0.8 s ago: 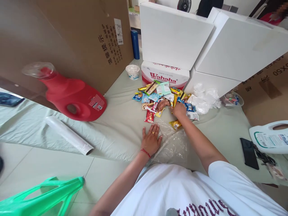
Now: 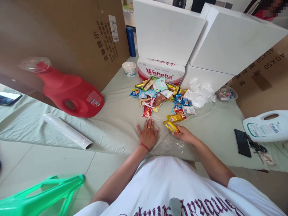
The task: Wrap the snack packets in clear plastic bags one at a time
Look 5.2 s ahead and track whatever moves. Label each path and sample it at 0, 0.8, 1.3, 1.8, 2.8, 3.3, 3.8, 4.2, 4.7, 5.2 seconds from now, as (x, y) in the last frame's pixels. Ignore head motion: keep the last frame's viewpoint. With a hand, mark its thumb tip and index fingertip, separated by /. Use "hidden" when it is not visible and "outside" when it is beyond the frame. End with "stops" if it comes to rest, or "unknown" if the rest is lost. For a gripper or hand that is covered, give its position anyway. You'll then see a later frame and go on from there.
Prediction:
clear plastic wrap sheet: (170, 142) (170, 142) (170, 142) (170, 142) (170, 142) (170, 142) (170, 142) (163, 134) (163, 135) (161, 130)
pair of yellow snack bars: (171, 127) (160, 135) (161, 135) (161, 135) (161, 135) (161, 135) (156, 136) (160, 136) stops
yellow snack bar: (180, 92) (180, 92) (181, 91) (176, 106) (158, 131) (156, 132) (155, 131) (160, 132) stops
left hand: (157, 128)/(154, 119) (150, 130)/(150, 122) (149, 131)/(149, 122) (150, 130)/(148, 121) (149, 130)/(148, 121) (147, 131)/(147, 122) (146, 129)/(146, 122) (145, 148)/(147, 144) (142, 150)/(145, 149) (144, 127)/(143, 124)
right hand: (173, 130)/(171, 126) (165, 136)/(161, 129) (177, 94)/(176, 92) (176, 106)/(175, 102) (165, 139)/(162, 130) (161, 137)/(157, 129) (163, 137)/(158, 130) (176, 148)/(172, 145) (177, 149)/(175, 150) (176, 128)/(175, 131)

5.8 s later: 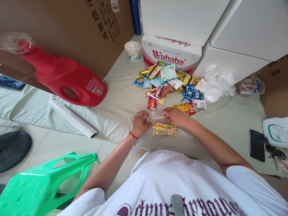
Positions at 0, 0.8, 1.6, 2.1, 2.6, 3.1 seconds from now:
clear plastic wrap sheet: (165, 127) (167, 125) (166, 128) (160, 126) (163, 124) (175, 128)
pair of yellow snack bars: (164, 130) (165, 124) (166, 128) (160, 126) (163, 124) (174, 128)
yellow snack bar: (164, 125) (165, 123) (166, 125) (160, 125) (163, 123) (174, 127)
left hand: (149, 122)/(147, 123) (159, 128)/(162, 127) (162, 129)/(164, 124) (155, 126)/(156, 123) (160, 127)/(159, 123) (178, 136)/(180, 123)
right hand: (165, 118)/(164, 118) (162, 137)/(157, 136) (181, 127)/(179, 128) (165, 126)/(164, 125) (166, 131)/(162, 128) (179, 129)/(176, 128)

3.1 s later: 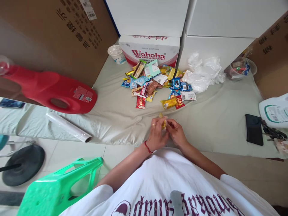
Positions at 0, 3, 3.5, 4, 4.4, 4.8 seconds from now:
clear plastic wrap sheet: (163, 123) (239, 64) (243, 60) (246, 55) stops
pair of yellow snack bars: (163, 123) (239, 65) (242, 61) (246, 55) stops
yellow snack bar: (163, 122) (241, 65) hidden hidden hidden hidden
clear plastic wrap sheet: hidden hidden hidden (217, 74) (207, 79) (169, 111)
crumpled clear plastic piece: hidden hidden hidden hidden (206, 80) (170, 111)
left hand: (166, 130)/(164, 117) (144, 131)/(145, 127) (143, 132)/(144, 128) (144, 132)/(146, 128) (143, 133)/(146, 132) (162, 117)/(162, 113)
right hand: (165, 123)/(163, 123) (252, 63)/(257, 63) unknown

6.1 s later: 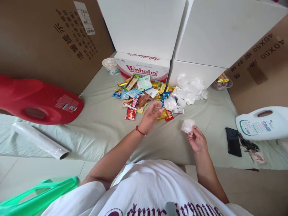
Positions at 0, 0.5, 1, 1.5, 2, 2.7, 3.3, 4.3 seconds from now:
clear plastic wrap sheet: (188, 126) (165, 129) (163, 129) (162, 136) (160, 138) (160, 136) (158, 133) (158, 133)
left hand: (164, 112)/(162, 106) (159, 128)/(157, 130) (156, 130)/(154, 130) (144, 127)/(142, 131) (159, 133)/(157, 135) (152, 133)/(154, 134) (152, 128)/(152, 130) (153, 131)/(152, 136)
right hand: (191, 128)/(193, 127) (175, 129)/(176, 131) (168, 134)/(170, 127) (169, 126)/(169, 131) (159, 135)/(157, 135) (167, 126)/(168, 123) (166, 126)/(165, 127) (162, 131)/(164, 134)

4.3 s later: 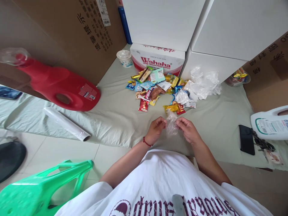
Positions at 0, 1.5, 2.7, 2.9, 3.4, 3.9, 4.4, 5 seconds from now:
clear plastic wrap sheet: (171, 124) (173, 130) (172, 126) (169, 128) (163, 126) (163, 124) (161, 130) (160, 128)
left hand: (168, 121)/(166, 126) (155, 130)/(154, 127) (167, 125)/(163, 125) (167, 127)/(163, 123) (150, 119)/(150, 122) (153, 128)/(155, 121) (146, 128)/(144, 130) (143, 112)/(139, 106)
right hand: (176, 122)/(177, 125) (183, 123)/(183, 120) (184, 123)/(186, 117) (174, 125)/(181, 111) (181, 132)/(182, 131) (175, 123)/(176, 121) (176, 115)/(179, 116) (182, 127)/(184, 129)

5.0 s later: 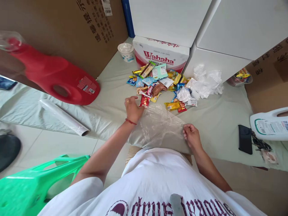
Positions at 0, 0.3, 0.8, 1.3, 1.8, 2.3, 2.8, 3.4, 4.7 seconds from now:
clear plastic wrap sheet: (161, 125) (167, 129) (165, 129) (159, 129) stops
mint green snack packet: (159, 71) (159, 71) (159, 71) (159, 71) (159, 71) (160, 70) (162, 114) (160, 122) (160, 126)
blue snack packet: hidden hidden hidden hidden hidden hidden (159, 124) hidden (168, 119)
left hand: (144, 108)/(140, 102) (159, 126)/(159, 120) (155, 126)/(156, 116) (149, 118)/(151, 108) stops
right hand: (183, 124)/(185, 127) (187, 129)/(187, 132) (174, 126)/(177, 115) (188, 109)/(186, 110) (172, 94)/(171, 96) (160, 70)/(164, 69) (164, 116)/(165, 114) (168, 122)/(169, 124) (174, 126)/(170, 117)

